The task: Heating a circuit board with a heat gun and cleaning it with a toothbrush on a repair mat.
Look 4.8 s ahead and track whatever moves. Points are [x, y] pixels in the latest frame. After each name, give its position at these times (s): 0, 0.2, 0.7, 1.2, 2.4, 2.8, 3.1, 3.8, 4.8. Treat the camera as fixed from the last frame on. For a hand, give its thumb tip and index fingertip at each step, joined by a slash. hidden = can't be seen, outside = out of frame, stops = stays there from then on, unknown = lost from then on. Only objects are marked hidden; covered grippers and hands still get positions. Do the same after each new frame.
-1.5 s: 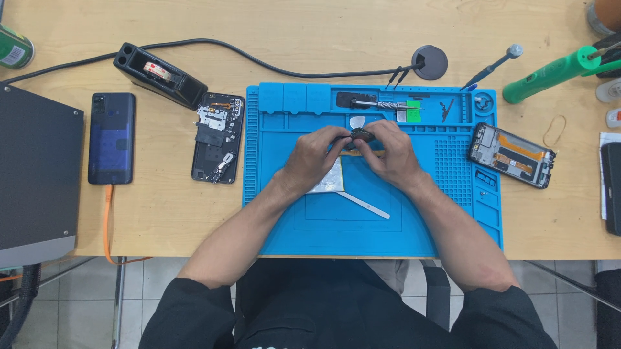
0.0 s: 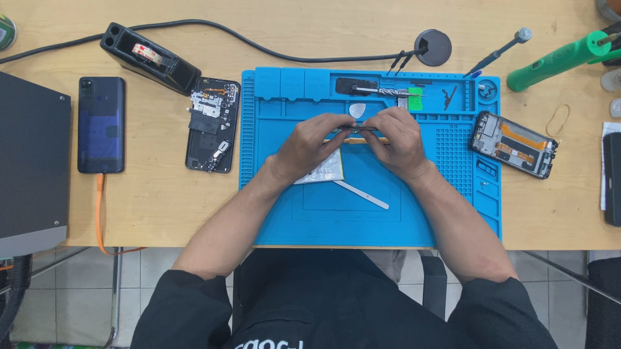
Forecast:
left hand: [347, 133]/[357, 120] [347, 133]/[356, 119] [348, 136]/[356, 123] [346, 132]/[350, 123] [347, 130]/[350, 120] [349, 134]/[352, 124] [350, 137]/[352, 128] [349, 131]/[349, 127] [349, 137]/[345, 134]
right hand: [360, 129]/[362, 126] [360, 130]/[361, 121] [357, 133]/[357, 118] [357, 129]/[356, 124] [356, 127]/[356, 118] [353, 133]/[355, 126] [351, 136]/[353, 131] [364, 126]/[363, 111] [358, 141]/[359, 127]

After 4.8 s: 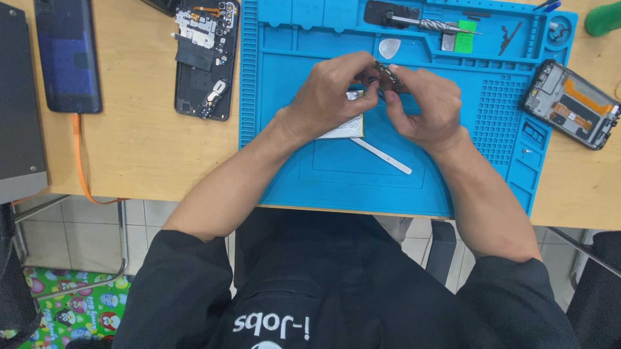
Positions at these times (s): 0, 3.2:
small dark green phone circuit board: [385, 77] [404, 69]
left hand: [377, 83]/[373, 79] [369, 77]/[370, 49]
right hand: [388, 89]/[392, 70] [418, 69]/[426, 57]

